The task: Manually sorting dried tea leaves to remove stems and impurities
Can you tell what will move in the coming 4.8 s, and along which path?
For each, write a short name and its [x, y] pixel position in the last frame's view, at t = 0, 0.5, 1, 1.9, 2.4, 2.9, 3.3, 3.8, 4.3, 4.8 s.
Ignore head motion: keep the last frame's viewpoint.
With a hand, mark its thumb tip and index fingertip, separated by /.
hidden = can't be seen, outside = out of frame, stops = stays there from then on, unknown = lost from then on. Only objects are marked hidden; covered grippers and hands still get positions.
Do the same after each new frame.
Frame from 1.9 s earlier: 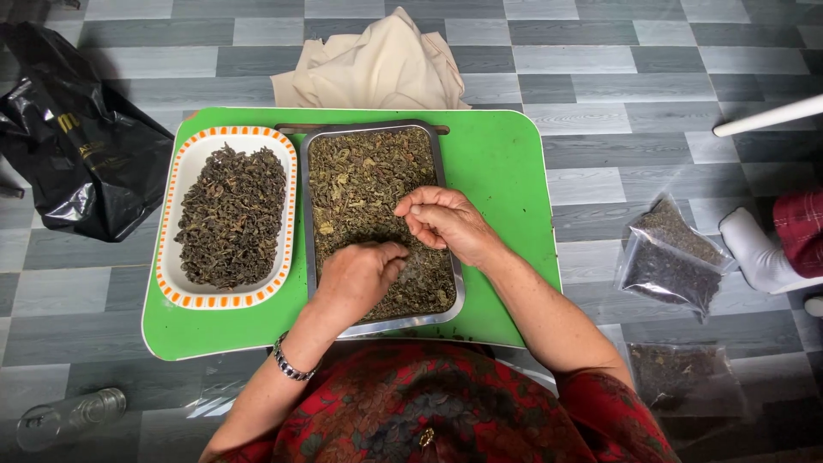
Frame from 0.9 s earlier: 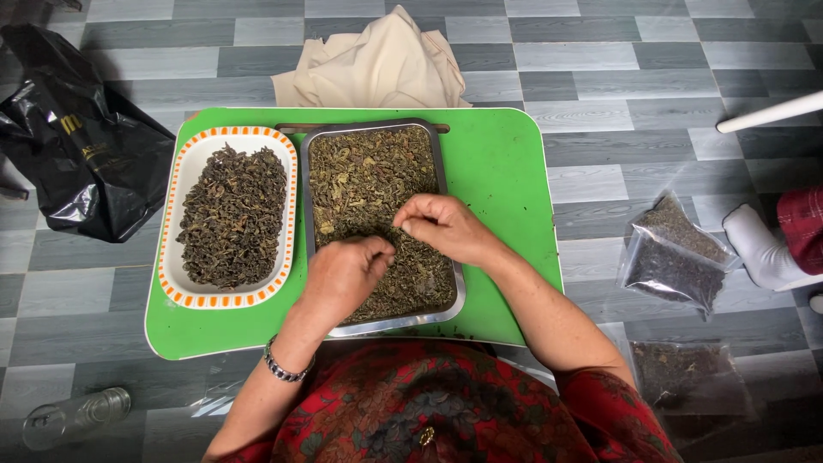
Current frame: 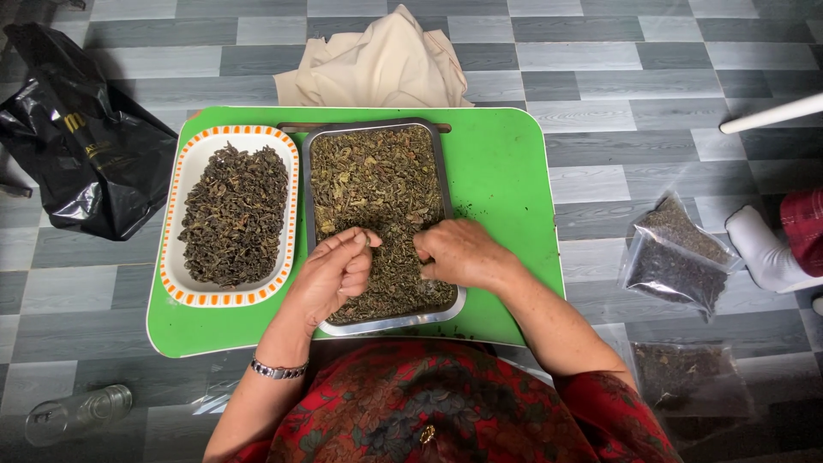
left hand: [362, 238]/[382, 242] [350, 232]/[381, 243] [329, 218]/[376, 237] [117, 244]/[202, 190] [125, 304]/[162, 268] [167, 284]/[187, 259] [227, 281]/[241, 265] [120, 337]/[141, 345] [146, 294]/[169, 299] [154, 313]/[169, 333]
right hand: [427, 272]/[423, 262] [416, 238]/[414, 232] [396, 247]/[396, 242] [391, 237]/[390, 237] [385, 201]/[375, 209] [215, 177]/[197, 188] [397, 172]/[396, 160] [441, 184]/[449, 155] [433, 187]/[438, 156] [431, 185]/[434, 155]

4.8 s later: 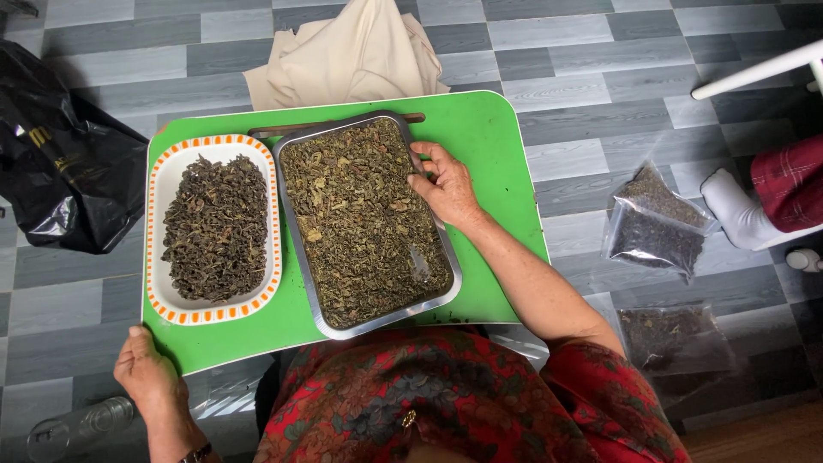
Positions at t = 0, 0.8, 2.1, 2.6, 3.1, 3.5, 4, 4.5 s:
metal tray of tea leaves: [366, 221] [370, 223] [372, 216] [370, 225] [373, 235] stops
green lap table: [339, 221] [336, 240] stops
left hand: [138, 328]/[156, 347] [110, 341]/[79, 342] [371, 216]/[372, 211] [379, 228]/[385, 222] [396, 244]/[401, 228] [391, 227]/[395, 227] [384, 218]/[395, 212] [368, 198]/[388, 192]
right hand: [410, 179]/[411, 148] [412, 177]/[410, 149] [418, 167]/[422, 163] [418, 188]/[423, 143] [423, 198]/[427, 151] stops

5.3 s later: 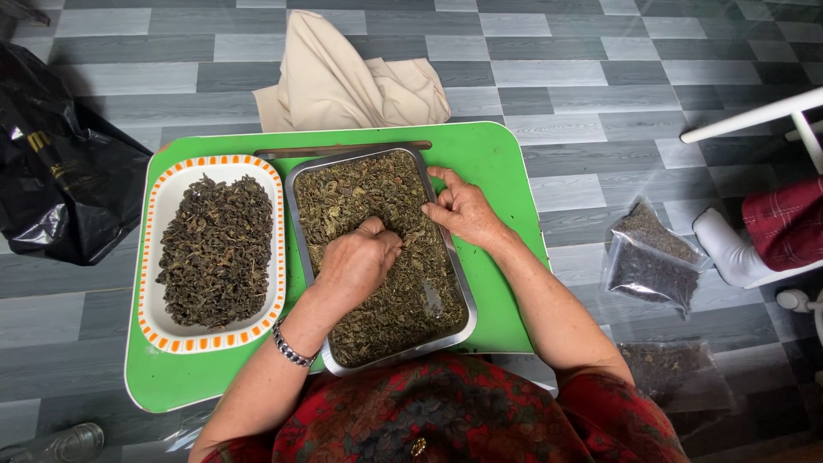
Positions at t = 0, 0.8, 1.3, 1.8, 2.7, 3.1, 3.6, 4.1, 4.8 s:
left hand: [393, 250]/[398, 251] [400, 300]/[408, 301] [389, 233]/[391, 232] [355, 209]/[361, 211] [360, 213]/[362, 212] [361, 220]/[362, 210] stops
right hand: [428, 210]/[428, 174] [429, 211]/[427, 176] [428, 208]/[436, 174] [396, 280]/[395, 268] [410, 239]/[409, 235] [404, 269]/[396, 268] [405, 249]/[401, 250] [394, 264]/[390, 265] [400, 258]/[401, 261]

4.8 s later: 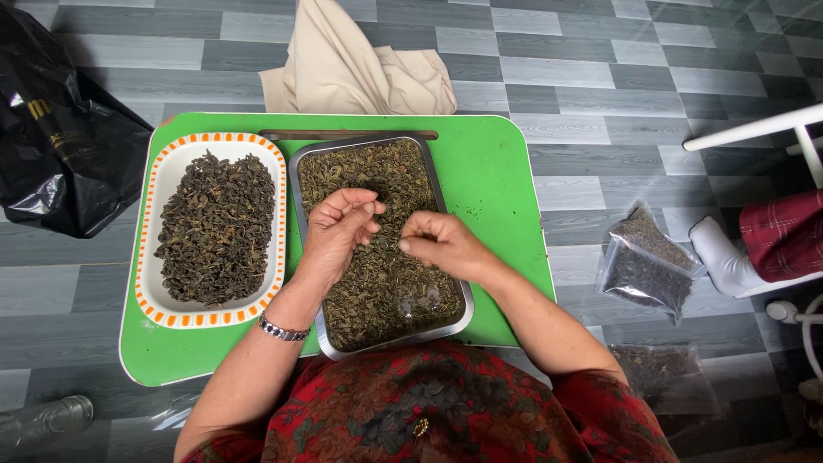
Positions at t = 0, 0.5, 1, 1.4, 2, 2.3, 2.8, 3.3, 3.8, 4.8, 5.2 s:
right hand: [405, 244]/[406, 247] [416, 235]/[408, 232] [402, 244]/[409, 256] [405, 244]/[407, 254] [402, 256]/[394, 259] [385, 280]/[381, 283] [396, 266]/[393, 269] [394, 265]/[396, 272] [408, 246]/[405, 251] [402, 250]/[393, 250] [399, 276]/[392, 278]

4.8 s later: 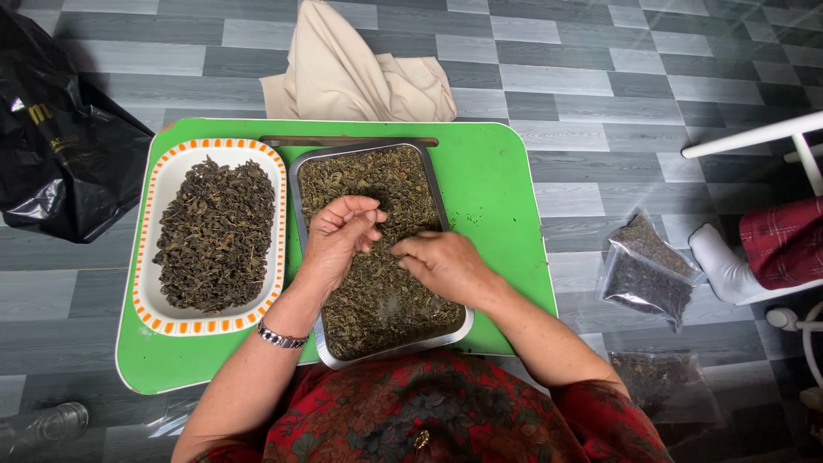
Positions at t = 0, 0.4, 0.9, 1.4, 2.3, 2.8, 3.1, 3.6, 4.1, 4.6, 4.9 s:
left hand: [374, 212]/[377, 204] [373, 211]/[376, 204] [373, 213]/[376, 204] [374, 212]/[377, 204] [373, 212]/[376, 203] [374, 212]/[377, 203] [373, 211]/[377, 202] [373, 212]/[376, 203] [373, 211]/[376, 203] [367, 209]/[371, 197] [354, 217]/[359, 204]
right hand: [400, 257]/[391, 257] [397, 283]/[390, 286] [393, 271]/[396, 274] [396, 249]/[404, 270] [391, 285]/[375, 280] [363, 336]/[336, 330] [357, 332]/[341, 326] [403, 265]/[398, 268] [375, 298]/[379, 288] [392, 262]/[389, 268] [391, 306]/[387, 309]

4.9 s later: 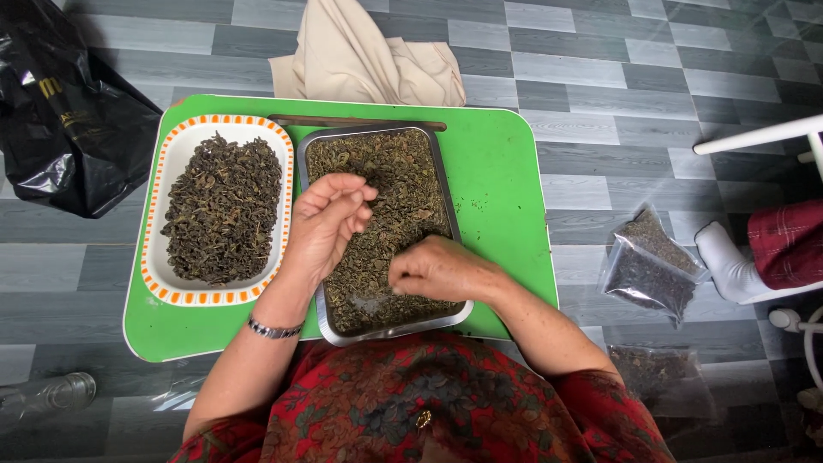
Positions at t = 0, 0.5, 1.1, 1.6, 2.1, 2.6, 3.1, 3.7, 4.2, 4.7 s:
left hand: [358, 194]/[363, 182] [371, 254]/[384, 244] [366, 232]/[370, 232] [352, 231]/[374, 239] [345, 229]/[371, 232] [374, 250]/[380, 248] [385, 275]/[389, 274] [353, 243]/[363, 246] [348, 245]/[364, 249] [394, 307]/[398, 300]
right hand: [391, 284]/[387, 287] [413, 232]/[405, 229] [416, 225]/[409, 223] [416, 226]/[409, 224] [416, 228]/[410, 225] [416, 230]/[410, 227] [415, 230]/[409, 227] [405, 269]/[393, 274] [403, 278]/[388, 280] [403, 240]/[404, 240]

